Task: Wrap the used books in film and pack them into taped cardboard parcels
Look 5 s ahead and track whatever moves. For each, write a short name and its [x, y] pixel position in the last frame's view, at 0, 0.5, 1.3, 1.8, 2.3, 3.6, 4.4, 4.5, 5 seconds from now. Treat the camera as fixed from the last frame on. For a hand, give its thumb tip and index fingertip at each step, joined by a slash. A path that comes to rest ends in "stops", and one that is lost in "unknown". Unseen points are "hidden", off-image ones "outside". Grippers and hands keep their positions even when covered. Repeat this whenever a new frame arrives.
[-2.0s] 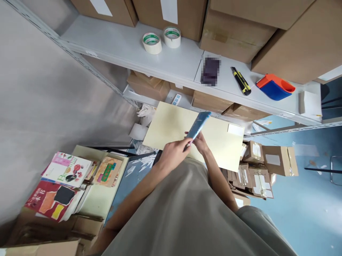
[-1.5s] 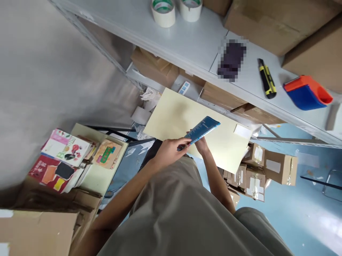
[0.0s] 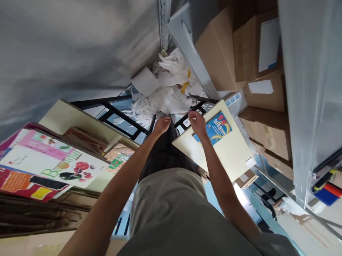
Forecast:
translucent film sheet: [167, 101] [167, 101] [163, 100] [166, 100] [162, 98] [203, 175] [237, 178] [231, 173] [214, 157]
left hand: [169, 121]/[172, 120] [165, 114]/[166, 114] [175, 113]/[173, 111] [170, 111]/[169, 111] [162, 111]/[160, 112] [202, 202]/[188, 199] [230, 180]/[229, 180] [226, 177]/[225, 177] [206, 159]/[207, 146]
right hand: [189, 115]/[186, 113] [174, 113]/[175, 112] [176, 110]/[177, 110] [177, 109]/[179, 106] [172, 102]/[174, 100] [262, 201]/[259, 179] [270, 198]/[258, 180] [256, 190]/[248, 180] [230, 168]/[228, 169]

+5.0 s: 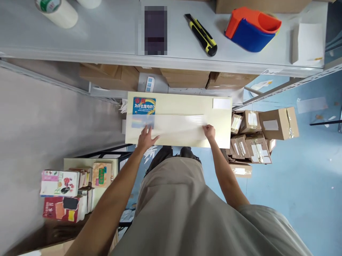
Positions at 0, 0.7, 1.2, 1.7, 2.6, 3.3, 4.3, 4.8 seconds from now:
blue paperback book: [143, 113] [143, 113] [143, 113] [143, 113] [172, 126] [182, 129] [182, 128] [180, 128]
translucent film sheet: [170, 129] [163, 130] [156, 129] [161, 130] [165, 129] [165, 129] [159, 128] [157, 127]
left hand: [159, 136]/[152, 126] [147, 136]/[144, 128] [137, 125]/[139, 121] [140, 109]/[135, 108] [163, 119]/[160, 122] [174, 126]/[173, 126] [175, 127]/[173, 125] [172, 127]/[170, 125]
right hand: [203, 126]/[204, 128] [159, 128]/[161, 130] [153, 129]/[154, 136] [152, 129]/[154, 135] [188, 126]/[181, 131] [193, 131]/[192, 131] [182, 134]/[182, 136] [179, 134]/[179, 136]

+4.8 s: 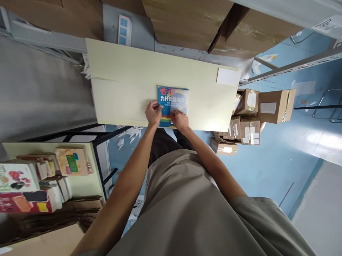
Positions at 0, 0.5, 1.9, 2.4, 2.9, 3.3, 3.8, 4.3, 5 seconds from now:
blue paperback book: [173, 107] [174, 107] [159, 105] [144, 103] [145, 104] [145, 104] [141, 106] stops
translucent film sheet: [142, 104] [145, 104] [127, 102] [125, 102] [125, 103] [128, 102] [132, 105] stops
yellow and black utility knife: outside outside outside outside outside outside outside outside [197, 27]
left hand: [162, 105]/[159, 102] [171, 110]/[159, 101] [156, 118]/[157, 116] [139, 118]/[140, 120] [142, 120]/[144, 124] [130, 117]/[128, 109] [157, 89]/[164, 77] unknown
right hand: [171, 114]/[171, 116] [186, 101]/[188, 101] [154, 91]/[157, 85] [134, 86]/[134, 81] [133, 84]/[132, 82] [149, 113]/[146, 109] [160, 100]/[156, 87] outside [200, 48]/[201, 22]

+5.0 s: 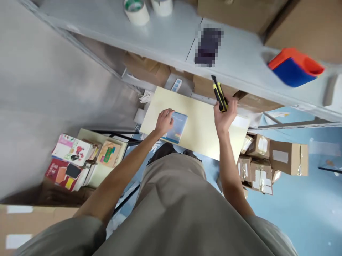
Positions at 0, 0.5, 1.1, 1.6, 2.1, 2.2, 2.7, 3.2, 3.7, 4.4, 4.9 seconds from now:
yellow and black utility knife: [220, 95] [188, 126] [165, 118] [164, 115] [163, 117] [162, 118] [159, 127] [163, 132] [167, 139] [238, 73] [242, 56]
left hand: [172, 119]/[175, 112] [162, 126]/[167, 117] [158, 121]/[166, 115] [158, 121]/[166, 115] [159, 121]/[166, 114] [159, 121]/[166, 115] [161, 122]/[167, 114] [161, 121]/[167, 114] [159, 126]/[164, 118] [216, 97]/[230, 82] [201, 95]/[209, 83]
right hand: [220, 104]/[222, 94] [186, 131]/[190, 125] [163, 122]/[168, 115] [162, 120]/[167, 113] [162, 121]/[166, 115] [163, 124]/[166, 117] [160, 133]/[163, 125] [154, 142]/[155, 140] [167, 144]/[173, 135] [234, 84]/[240, 79] [244, 60]/[247, 59]

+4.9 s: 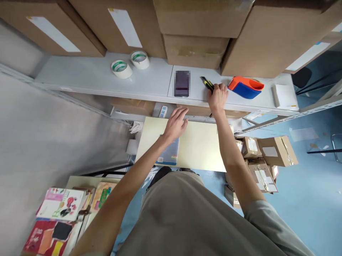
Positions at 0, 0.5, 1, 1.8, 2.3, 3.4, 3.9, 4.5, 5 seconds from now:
blue paperback book: [168, 151] [169, 149] [168, 149] [171, 139] [172, 135] [168, 136] [169, 137] stops
translucent film sheet: [168, 150] [170, 150] [169, 150] [177, 138] [175, 133] [176, 134] [177, 136] stops
left hand: [186, 119]/[190, 108] [160, 154]/[159, 149] [162, 154]/[161, 148] [157, 132]/[167, 136] [162, 136]/[166, 137] [141, 131]/[149, 127] [145, 133]/[149, 131] stops
right hand: [211, 86]/[214, 85] [177, 150]/[179, 147] [174, 150]/[176, 150] [175, 142]/[177, 140] [181, 136]/[184, 132] [188, 133]/[185, 135] stops

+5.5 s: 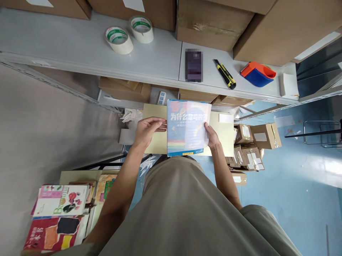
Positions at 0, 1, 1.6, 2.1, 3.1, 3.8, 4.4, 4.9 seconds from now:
blue paperback book: [187, 128] [187, 131] [187, 131] [187, 133] [183, 127] [170, 130] [154, 132] [154, 123]
translucent film sheet: [189, 127] [188, 130] [189, 130] [188, 131] [185, 126] [168, 129] [153, 132] [153, 122]
left hand: [164, 121]/[163, 122] [165, 120]/[164, 123] [163, 124]/[165, 123] [164, 123]/[164, 125] [184, 132]/[181, 122] [160, 133]/[161, 130] [150, 135]/[150, 125] [148, 123]/[149, 120]
right hand: [205, 123]/[199, 125] [206, 125]/[199, 126] [206, 124]/[199, 126] [206, 125]/[199, 127] [195, 125]/[190, 129] [183, 133]/[182, 126] [160, 131]/[163, 129] [158, 122]/[163, 121]

